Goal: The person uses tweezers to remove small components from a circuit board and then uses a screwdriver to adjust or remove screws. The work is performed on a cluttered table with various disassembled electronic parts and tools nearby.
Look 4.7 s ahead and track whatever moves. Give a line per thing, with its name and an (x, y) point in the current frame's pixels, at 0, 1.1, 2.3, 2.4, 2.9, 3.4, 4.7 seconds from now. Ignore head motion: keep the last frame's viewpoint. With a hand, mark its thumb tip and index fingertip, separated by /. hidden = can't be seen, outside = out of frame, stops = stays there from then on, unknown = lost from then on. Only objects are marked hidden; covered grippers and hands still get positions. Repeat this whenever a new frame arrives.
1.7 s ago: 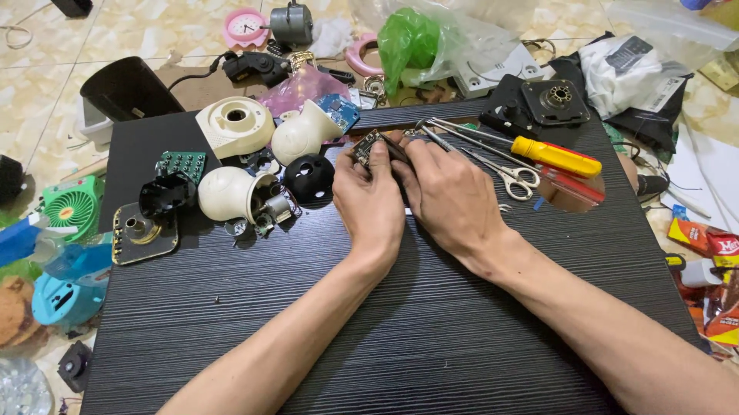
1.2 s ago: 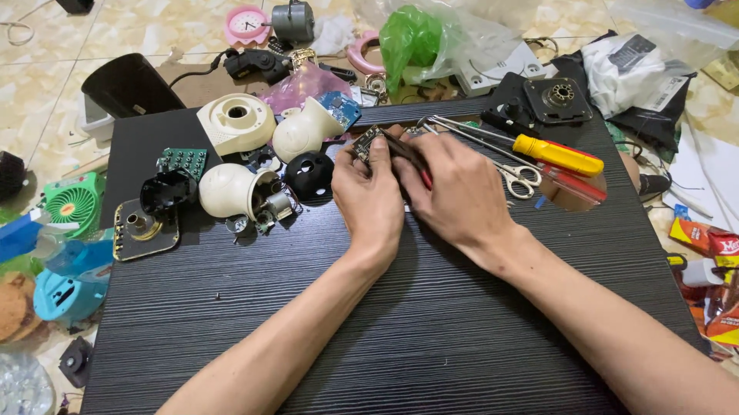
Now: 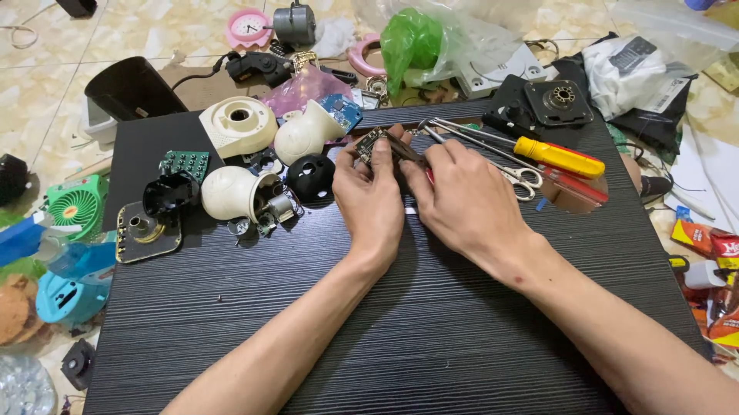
small black circuit board: (368, 143) (370, 142) (370, 143) (370, 142) (370, 143) (370, 144) (351, 146)
red-handled pliers: (420, 165) (424, 163) (424, 161) (424, 161) (429, 160) (429, 160) (448, 172)
left hand: (387, 136)/(384, 136) (386, 142)/(381, 135) (386, 142)/(381, 135) (385, 143)/(382, 134) (385, 142)/(381, 134) (380, 145)/(377, 139) (347, 141)/(356, 124)
right hand: (409, 168)/(428, 170) (408, 160)/(429, 176) (409, 160)/(430, 172) (409, 158)/(431, 171) (415, 162)/(434, 166) (413, 160)/(436, 168) (448, 178)/(449, 162)

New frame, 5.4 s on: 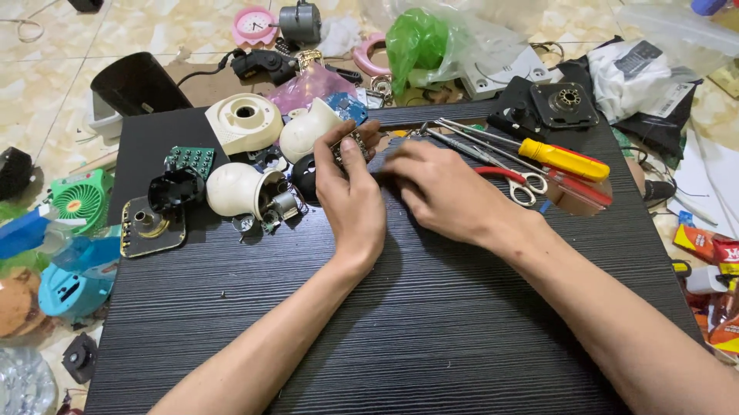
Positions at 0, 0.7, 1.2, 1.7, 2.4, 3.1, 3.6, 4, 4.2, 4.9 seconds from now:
small black circuit board: (350, 144) (352, 145) (357, 150) (369, 146) (390, 147) (390, 144) (390, 147) (391, 153) (391, 155) (396, 162)
red-handled pliers: (478, 171) (478, 171) (478, 171) (448, 176) (445, 159) (435, 157) (432, 158) (430, 162) (428, 163) (432, 171)
left hand: (345, 142)/(351, 126) (348, 143)/(356, 124) (356, 148)/(353, 130) (382, 152)/(361, 129) (391, 157)/(388, 133) (394, 143)/(404, 127) (392, 146)/(391, 124) (382, 143)/(392, 127) (382, 144)/(397, 129) (385, 145)/(408, 139)
right hand: (403, 185)/(384, 178) (424, 208)/(413, 220) (416, 171)/(398, 159) (434, 176)/(446, 152) (448, 169)/(440, 140) (436, 163)/(437, 144) (428, 165)/(428, 151) (426, 169)/(425, 163) (426, 171)/(424, 166) (434, 180)/(431, 176)

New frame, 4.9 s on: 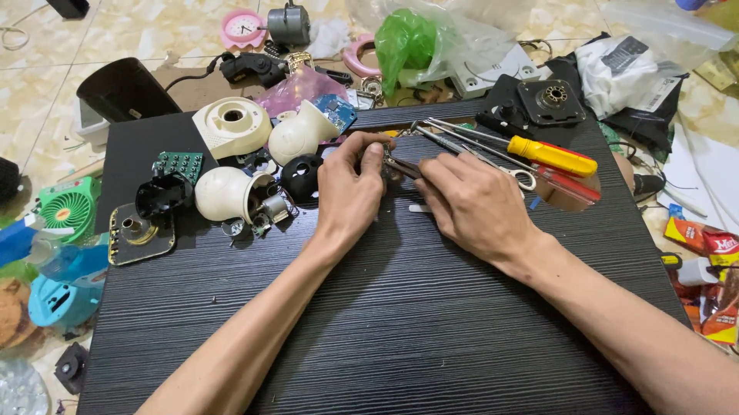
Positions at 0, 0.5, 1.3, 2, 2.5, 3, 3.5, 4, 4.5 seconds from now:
small black circuit board: (385, 163) (385, 161) (373, 154) (357, 152) (362, 152) (375, 146) (373, 143) (383, 145) (384, 152)
red-handled pliers: (416, 172) (416, 170) (414, 151) (411, 156) (412, 150) (422, 165) (432, 158) (421, 170) (421, 170)
left hand: (373, 146)/(396, 140) (375, 146)/(396, 141) (351, 145)/(367, 134) (367, 158)/(355, 131) (376, 159)/(356, 133) (376, 153)/(366, 126) (376, 152)/(365, 124) (366, 148)/(365, 141) (373, 143)/(372, 128)
right hand: (423, 180)/(420, 176) (420, 176)/(419, 170) (417, 158)/(417, 149) (411, 162)/(422, 154) (414, 157)/(426, 146) (421, 175)/(424, 160) (432, 166)/(435, 156) (417, 177)/(419, 159) (424, 180)/(419, 159)

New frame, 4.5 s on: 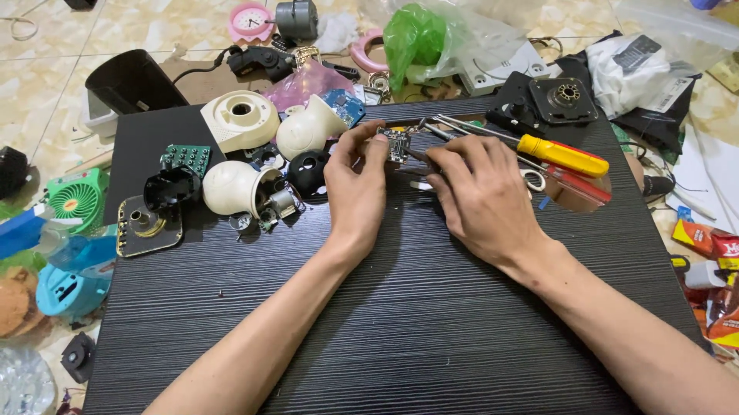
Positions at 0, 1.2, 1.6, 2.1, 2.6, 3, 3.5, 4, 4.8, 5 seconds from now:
small black circuit board: (394, 145) (392, 148) (391, 149) (391, 149) (392, 146) (390, 141) (374, 141) (378, 132) (391, 144) (392, 144)
red-handled pliers: (431, 165) (438, 173) (436, 174) (439, 172) (436, 176) (445, 163) stops
left hand: (383, 136)/(382, 121) (383, 136)/(376, 130) (381, 139)/(373, 137) (379, 138)/(371, 137) (376, 133)/(368, 130) (381, 133)/(368, 122) (393, 147)/(382, 123) (379, 133)/(398, 123) (402, 154)/(393, 117) (407, 158)/(395, 111)
right hand: (433, 175)/(428, 154) (424, 179)/(436, 161) (422, 178)/(439, 167) (420, 177)/(441, 161) (420, 180)/(435, 171) (427, 166)/(443, 152) (436, 155)/(449, 147) (431, 158)/(445, 149) stops

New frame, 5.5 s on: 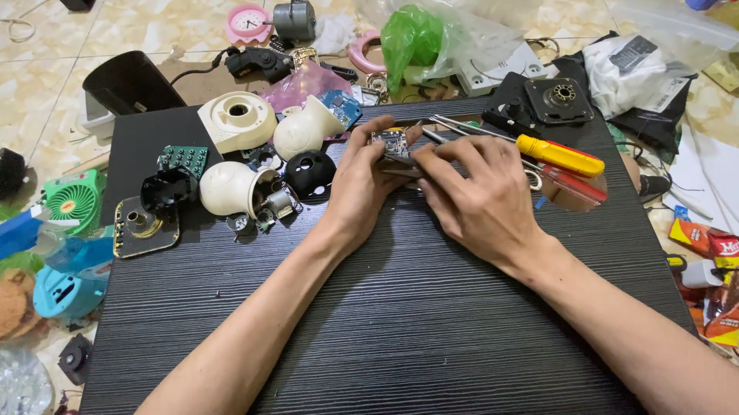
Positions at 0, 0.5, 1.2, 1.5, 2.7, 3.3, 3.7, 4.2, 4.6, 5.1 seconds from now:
small black circuit board: (391, 144) (389, 149) (396, 158) (400, 160) (387, 150) (378, 148) (377, 144) (391, 150) (395, 143) (401, 154)
red-handled pliers: (418, 169) (415, 171) (414, 178) (416, 179) (427, 168) (439, 164) (452, 159) (453, 161) (459, 159) (440, 158)
left hand: (378, 144)/(390, 119) (373, 142)/(390, 127) (387, 151)/(404, 132) (389, 153)/(409, 137) (378, 145)/(388, 126) (403, 151)/(393, 123) (388, 140)/(397, 126) (401, 159)/(400, 125) (394, 144)/(384, 116) (398, 146)/(388, 135)
right hand: (424, 178)/(418, 153) (419, 179)/(415, 157) (423, 178)/(423, 167) (424, 182)/(426, 172) (428, 175)/(427, 156) (434, 169)/(432, 149) (440, 163)/(446, 143) (438, 163)/(444, 143) (450, 164)/(452, 143) (437, 162)/(438, 143)

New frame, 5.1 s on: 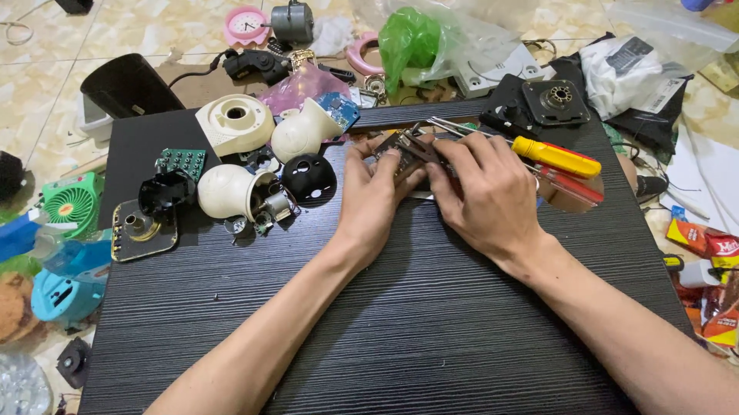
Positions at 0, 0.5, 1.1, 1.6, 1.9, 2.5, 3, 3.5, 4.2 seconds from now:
small black circuit board: (398, 156) (399, 156) (396, 164) (390, 169) (388, 168) (387, 156) (395, 161) (392, 157) (388, 163)
red-handled pliers: (436, 159) (426, 158) (423, 162) (429, 173) (426, 169) (428, 166) (431, 169) (428, 161) (434, 174)
left hand: (395, 147)/(385, 137) (397, 155)/(395, 134) (394, 159)/(403, 141) (390, 166)/(405, 151) (392, 166)/(406, 149) (389, 151)/(396, 134) (406, 154)/(389, 135) (387, 144)/(397, 134) (378, 144)/(398, 150)
right hand: (433, 163)/(435, 145) (430, 168)/(429, 148) (429, 170)/(425, 158) (428, 175)/(428, 172) (431, 177)/(429, 169) (422, 166)/(423, 154) (423, 167)/(424, 156) (429, 168)/(428, 155) (424, 175)/(416, 165)

